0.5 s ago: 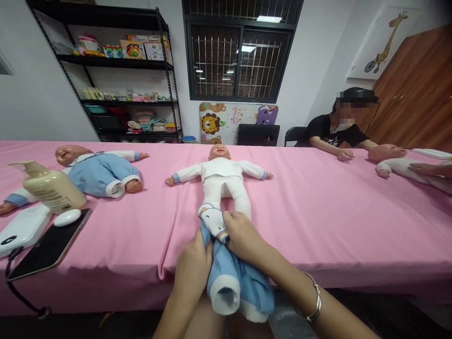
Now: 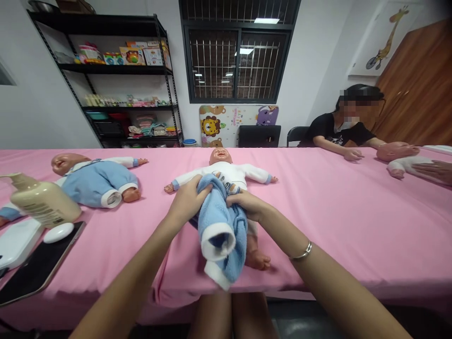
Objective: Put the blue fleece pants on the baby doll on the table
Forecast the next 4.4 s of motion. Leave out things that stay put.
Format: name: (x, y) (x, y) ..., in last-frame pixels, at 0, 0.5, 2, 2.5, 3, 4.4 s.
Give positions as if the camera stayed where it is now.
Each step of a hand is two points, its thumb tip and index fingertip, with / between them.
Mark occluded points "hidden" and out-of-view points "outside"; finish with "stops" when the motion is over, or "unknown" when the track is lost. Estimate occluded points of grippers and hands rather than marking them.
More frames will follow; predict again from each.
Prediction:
blue fleece pants: (220, 224) (226, 207) (220, 202) (221, 212) (225, 210) (219, 216)
left hand: (212, 185)/(212, 184) (215, 187)/(216, 186) (211, 181)/(200, 165) (227, 206)/(228, 183) (222, 194)/(228, 169) (236, 211)/(242, 217)
right hand: (225, 206)/(218, 198) (233, 191)/(230, 184) (226, 185)/(232, 188) (227, 198)/(230, 195) (229, 188)/(221, 182) (244, 175)/(249, 167)

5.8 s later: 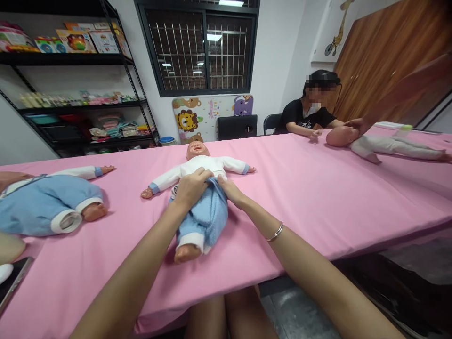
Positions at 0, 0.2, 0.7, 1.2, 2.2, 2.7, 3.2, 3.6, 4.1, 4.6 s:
blue fleece pants: (203, 215) (201, 219) (201, 222) (207, 226) (203, 218) (210, 214) (210, 212) (207, 214) (204, 213) (211, 213)
left hand: (206, 180)/(211, 177) (203, 181)/(207, 179) (210, 207)/(208, 186) (210, 209)/(226, 193) (202, 191)/(208, 184) (215, 190)/(214, 189) (209, 186)/(208, 187) (204, 187)/(204, 188) (201, 185)/(199, 188) (205, 185)/(202, 189)
right hand: (216, 173)/(209, 185) (206, 195)/(205, 191) (211, 185)/(211, 187) (212, 180)/(210, 178) (222, 205)/(206, 184) (224, 186)/(213, 178) (220, 183)/(213, 179) (220, 184)/(218, 189) (224, 213)/(208, 190) (224, 192)/(223, 191)

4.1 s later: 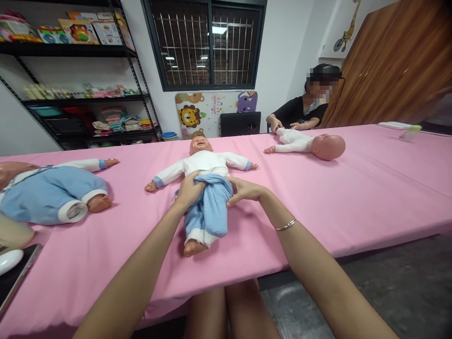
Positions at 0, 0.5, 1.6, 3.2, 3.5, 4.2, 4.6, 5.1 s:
blue fleece pants: (208, 207) (214, 207) (211, 207) (216, 203) (219, 201) (212, 206) (211, 199) (212, 196)
baby doll in white outfit: (207, 171) (207, 171) (207, 171) (209, 177) (211, 178) stops
left hand: (205, 180)/(203, 182) (209, 180)/(206, 183) (206, 182)/(207, 179) (186, 177)/(183, 187) (193, 196)/(194, 193) (191, 181)/(186, 183) (193, 181)/(191, 178) (195, 173)/(199, 170)
right hand: (228, 208)/(212, 184) (228, 187)/(227, 186) (220, 182)/(217, 181) (229, 181)/(227, 180) (228, 170)/(224, 170) (228, 178)/(232, 181) (230, 174)/(227, 174) unknown

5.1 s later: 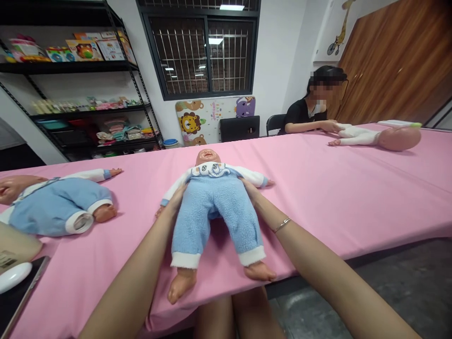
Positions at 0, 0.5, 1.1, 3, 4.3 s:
blue fleece pants: (215, 202) (213, 204) (217, 209) (220, 220) (219, 220)
baby doll in white outfit: (213, 186) (211, 188) (214, 192) hidden (213, 200)
left hand: (198, 180)/(202, 176) (183, 178)/(181, 182) (194, 183)/(194, 182) (196, 191)/(177, 178) (195, 191)/(186, 182)

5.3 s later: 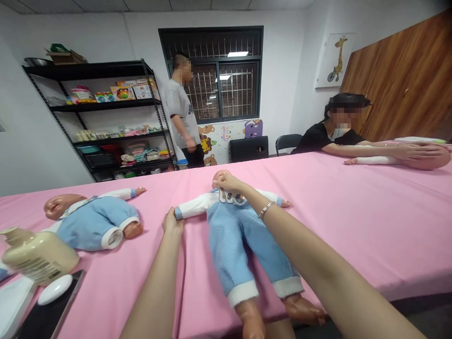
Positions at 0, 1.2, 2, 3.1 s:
left hand: (175, 208)/(173, 209) (211, 220)/(213, 214) (205, 216)/(209, 213) (212, 210)/(210, 216)

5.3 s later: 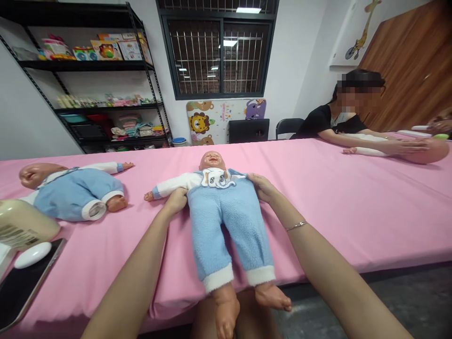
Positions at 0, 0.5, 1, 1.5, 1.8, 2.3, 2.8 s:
left hand: (186, 200)/(194, 202) (238, 187)/(245, 186) (234, 178)/(239, 163) (232, 179)/(239, 164) (233, 180)/(241, 163) (234, 178)/(238, 161) (235, 179)/(238, 168)
right hand: (247, 175)/(243, 177) (249, 178)/(252, 170) (254, 194)/(254, 174) (267, 170)/(257, 162) (261, 172)/(271, 156) (247, 176)/(253, 155) (238, 183)/(233, 175)

